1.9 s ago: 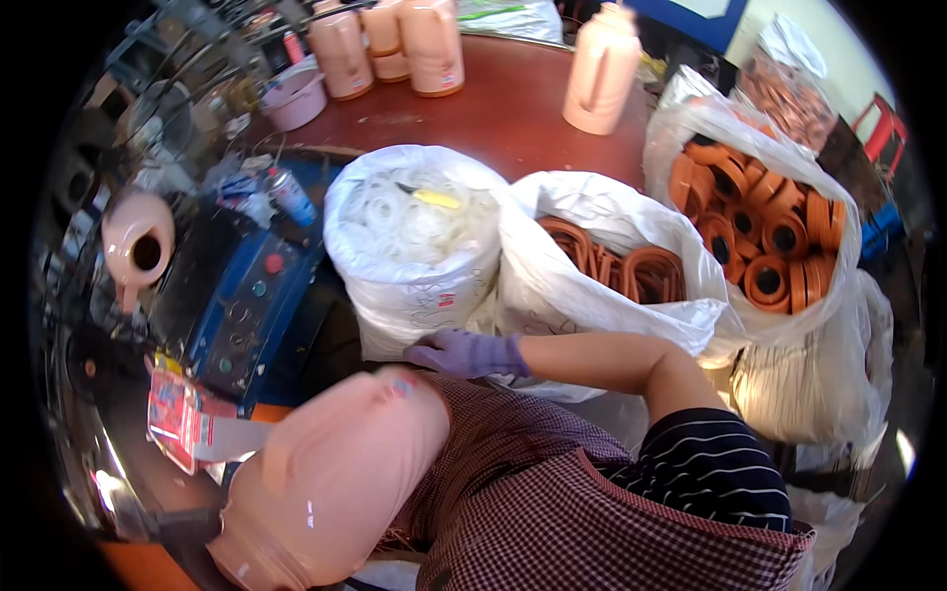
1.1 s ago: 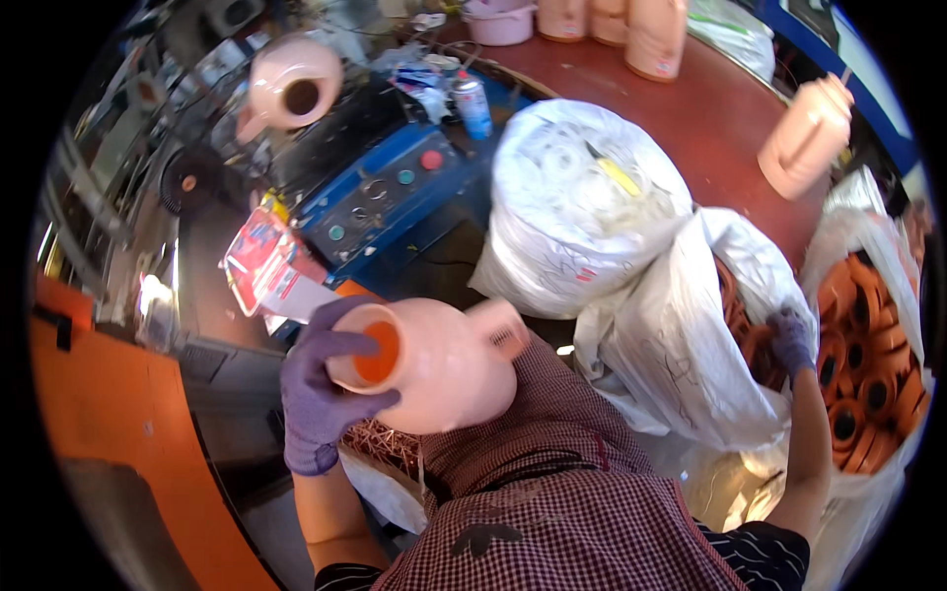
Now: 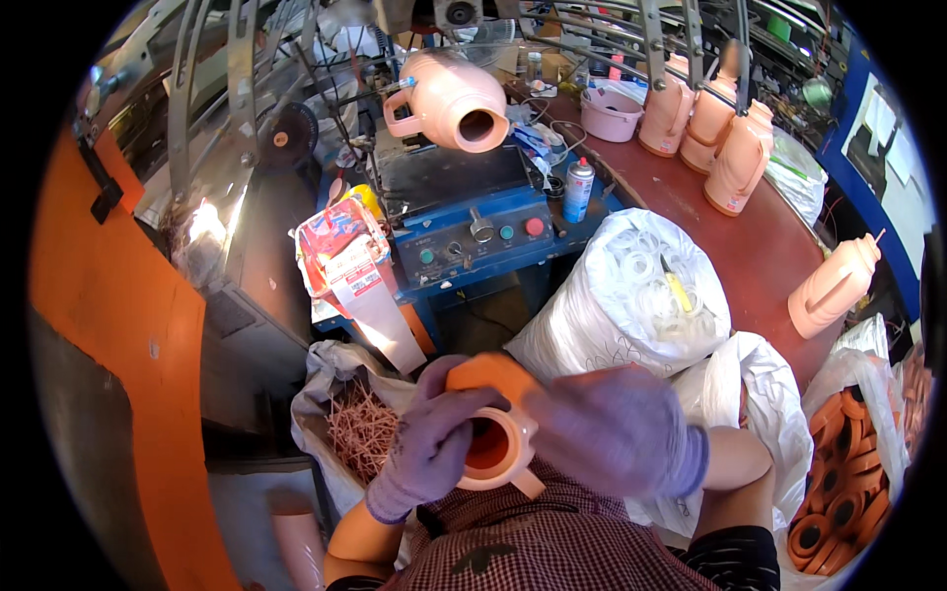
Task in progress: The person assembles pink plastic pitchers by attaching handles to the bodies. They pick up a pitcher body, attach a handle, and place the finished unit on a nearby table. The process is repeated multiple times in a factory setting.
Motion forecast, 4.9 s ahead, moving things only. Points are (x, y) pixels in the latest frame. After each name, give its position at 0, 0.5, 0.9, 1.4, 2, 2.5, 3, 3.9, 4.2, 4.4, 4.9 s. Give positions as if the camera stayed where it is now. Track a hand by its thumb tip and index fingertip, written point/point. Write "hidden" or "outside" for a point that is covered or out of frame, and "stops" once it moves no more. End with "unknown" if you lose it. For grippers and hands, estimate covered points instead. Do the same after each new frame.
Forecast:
pink plastic pitcher: (488, 443) (494, 430) (508, 439) (518, 453) (541, 464) (526, 432) (738, 243) (745, 174) (747, 165) stops
pink plastic pitcher: (300, 548) (300, 548) (300, 548) (300, 548) (300, 548) (300, 548) (300, 548) (300, 548) (285, 548) (293, 556) (247, 515)
orange U-shaped handle: (493, 372) (517, 263) (534, 240) (474, 327) (519, 319) (506, 277) (657, 197) hidden hidden hidden hidden
left hand: (454, 424)/(491, 394) (417, 421)/(427, 370) (415, 450)/(434, 410) (494, 460)/(499, 387) (484, 383)/(506, 402) (415, 352)/(441, 377) (513, 261)/(515, 250) (362, 553)/(358, 557) (312, 524)/(295, 512) (314, 528)/(308, 520) (296, 554)/(285, 558)
right hand: (561, 450)/(545, 393) (552, 344)/(544, 354) (553, 321)/(533, 343) (528, 376)/(505, 384) (593, 387)/(595, 400) (597, 355)/(589, 348) (730, 338)/(748, 310) (731, 212)/(732, 209) (740, 211)/(737, 207) (610, 211)/(603, 200) (372, 271)/(369, 262)

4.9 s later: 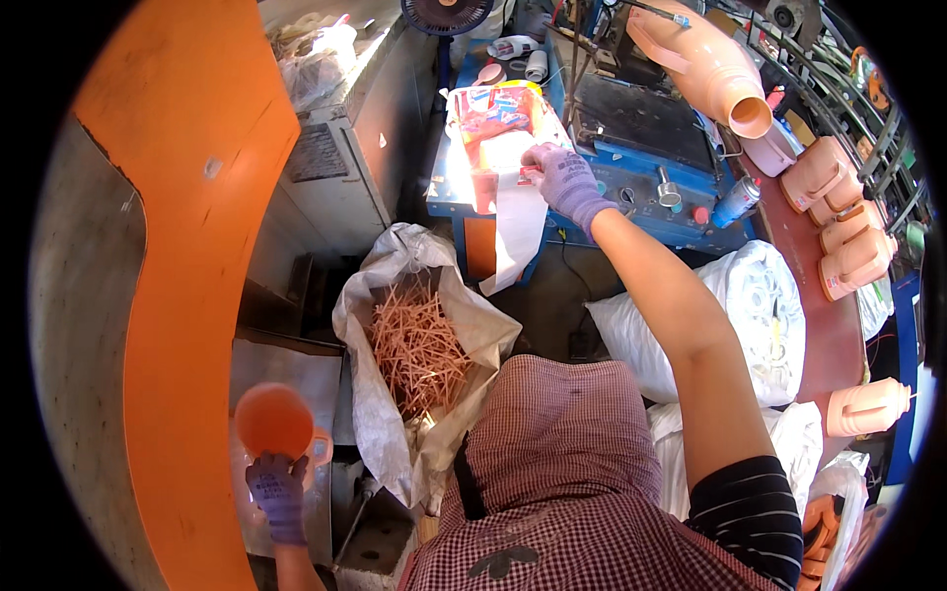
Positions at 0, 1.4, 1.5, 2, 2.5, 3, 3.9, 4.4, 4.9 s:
pink plastic pitcher: (275, 428) (585, 380) (585, 379) (593, 376) (648, 421) (786, 495) (550, 386) (772, 417) (790, 369)
red and white barcode sticker: (530, 174) (587, 338) (585, 338) (580, 352) hidden hidden hidden hidden hidden
left hand: (301, 463)/(287, 466) (507, 402)/(489, 346) (505, 401)/(489, 346) (478, 388)/(459, 338) (366, 291)/(406, 252) (568, 477)/(640, 330) (392, 374)/(240, 290) (629, 400)/(636, 310) (669, 390)/(661, 301)
right hand: (529, 174)/(529, 164) (596, 334)/(598, 332) (593, 335)/(597, 330) (590, 351)/(579, 349) (633, 433)/(626, 414) (629, 465)/(617, 449) (739, 302)/(743, 282) (739, 344)/(754, 335) (774, 330)/(773, 331)

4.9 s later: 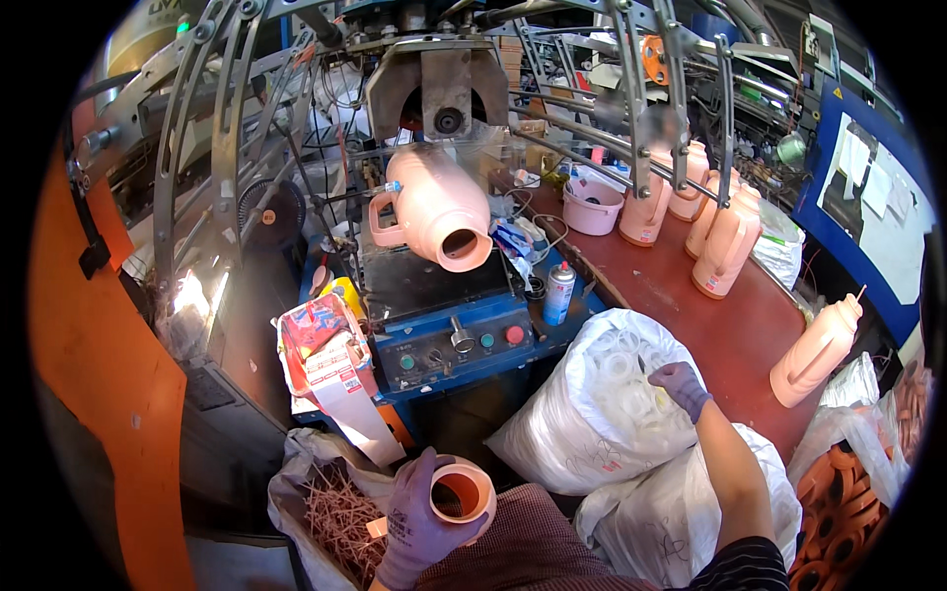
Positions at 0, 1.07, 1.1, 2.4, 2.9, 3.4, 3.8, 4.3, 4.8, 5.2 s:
pink plastic pitcher: (438, 207) (438, 207) (438, 207) (434, 200) (524, 365) (588, 524) (589, 525) (591, 531) (593, 516) (592, 512)
pink plastic pitcher: (456, 499) (449, 515) (447, 511) (429, 517) (351, 509) (440, 266) (444, 227) (435, 199) stops
left hand: (488, 514)/(436, 451) (498, 526)/(462, 473) (496, 526)/(465, 476) (458, 530)/(416, 478) (367, 529)/(268, 461) (480, 321)/(411, 263) (480, 296)/(470, 254) (450, 258)/(470, 220) stops
right hand: (651, 380)/(654, 380) (486, 526)/(459, 511) (482, 525)/(454, 507) (456, 266)/(431, 225) (596, 454)/(582, 387) (602, 496)/(600, 446) (608, 496)/(609, 445) (604, 517)/(608, 462) (602, 502)/(608, 450) (604, 500)/(607, 449)

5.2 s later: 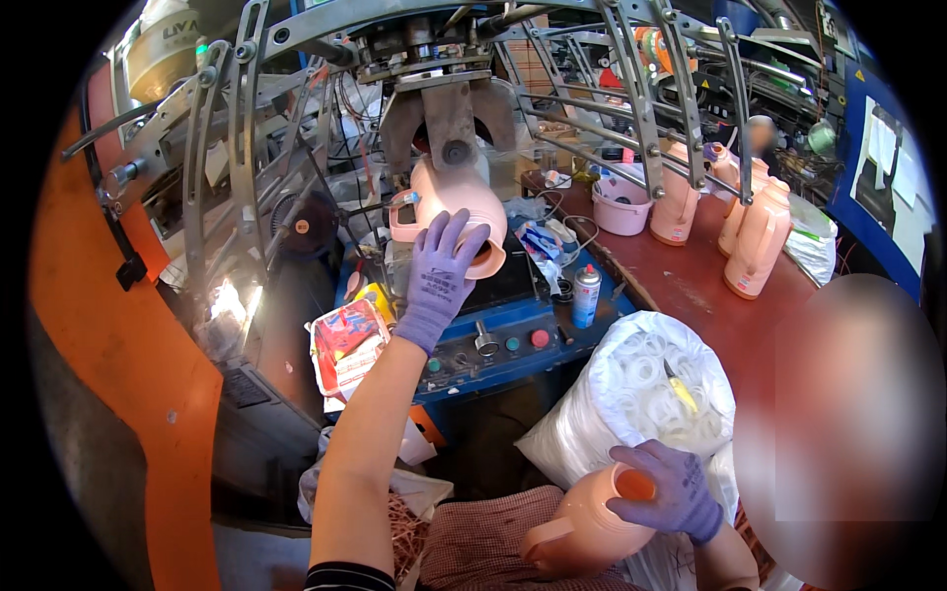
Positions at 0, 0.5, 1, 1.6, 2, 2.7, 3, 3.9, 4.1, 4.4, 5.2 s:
pink plastic pitcher: (595, 520) (621, 526) (549, 535) (496, 523) (418, 513) (465, 510) (479, 515) (467, 513) (496, 539) (511, 542) (507, 571)
orange U-shaped handle: hidden hidden hidden hidden hidden hidden hidden hidden hidden (784, 462) (517, 443)
round orange base cap: hidden hidden (832, 485) (640, 575) (533, 589) (535, 457) (558, 486) (575, 536) (589, 556) (600, 554) hidden
left hand: (467, 270)/(486, 230) (543, 333)/(534, 265) (495, 509)/(499, 445) (414, 498)/(398, 465) (314, 528)/(322, 519) (424, 560)/(404, 532) (394, 545)/(383, 527) (360, 455)/(342, 421) (419, 549)/(413, 465) (449, 552)/(425, 455) outside/(526, 544)
right hand: (612, 508)/(619, 457) (616, 509)/(633, 457) (834, 471)/(847, 474) (641, 538)/(631, 525) outside/(541, 582) (546, 492)/(551, 445) (562, 545)/(574, 490) (693, 516)/(700, 495) (754, 532)/(763, 547) (735, 504)/(735, 510) (544, 417)/(547, 361)

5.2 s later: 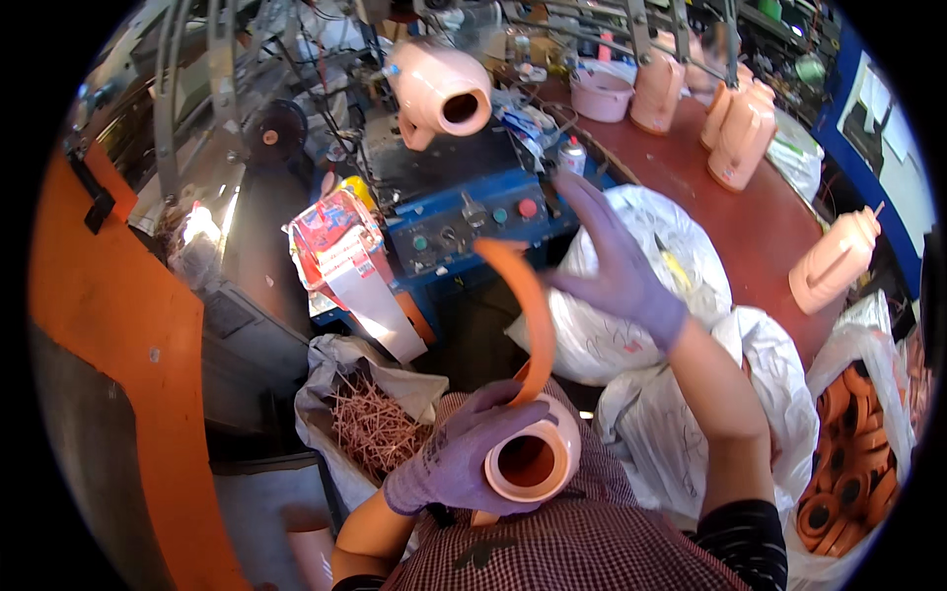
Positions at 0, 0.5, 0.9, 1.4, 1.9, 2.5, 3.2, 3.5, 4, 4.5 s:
pink plastic pitcher: (530, 448) (469, 417) (489, 419) (501, 433) (532, 409) (752, 185) (730, 154) (724, 146) stops
pink plastic pitcher: (312, 557) (312, 557) (312, 557) (312, 557) (312, 557) (312, 557) (312, 557) (302, 558) (306, 554) (259, 462)
orange U-shaped handle: (525, 295) (502, 255) (454, 316) (505, 294) (491, 279) (686, 172) (694, 147) (697, 137) (702, 123) (702, 123)
left hand: (530, 500)/(547, 412) (444, 456)/(383, 379) (503, 481)/(454, 392) (472, 377)/(495, 384) (437, 367)/(472, 368) (433, 312)/(436, 305) (379, 573)/(383, 582) (351, 560)/(342, 559) (331, 549)/(323, 552) (341, 533)/(323, 521)
right hand: (550, 266)/(551, 202) (534, 312)/(524, 338) (489, 370)/(467, 350) (584, 363)/(599, 373) (574, 341)/(571, 334) (757, 264)/(760, 263) (736, 197)/(737, 199) (733, 196)/(735, 198) (518, 217)/(509, 206) (382, 249)/(377, 246)

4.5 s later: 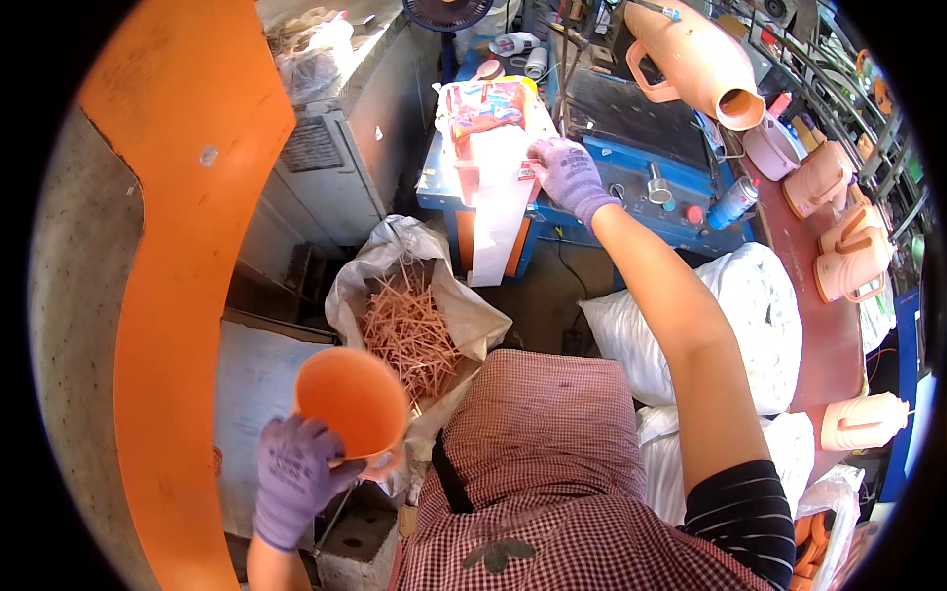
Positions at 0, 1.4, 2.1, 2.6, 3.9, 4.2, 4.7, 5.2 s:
pink plastic pitcher: (352, 406) hidden (553, 373) (487, 400) (504, 397) (487, 364) (501, 395) (515, 385)
yellow-handled knife: (766, 336) (766, 336) (766, 336) (766, 336) (766, 336) (766, 336) (759, 321) (817, 303)
red and white barcode sticker: (528, 170) (566, 336) (575, 366) hidden hidden hidden hidden (536, 470)
right hand: (534, 166)/(530, 160) (579, 335)/(580, 335) (582, 363)/(575, 362) (597, 433)/(589, 416) (598, 454)/(579, 451) (635, 409)/(620, 401) (756, 327)/(760, 328) (815, 304)/(808, 304)

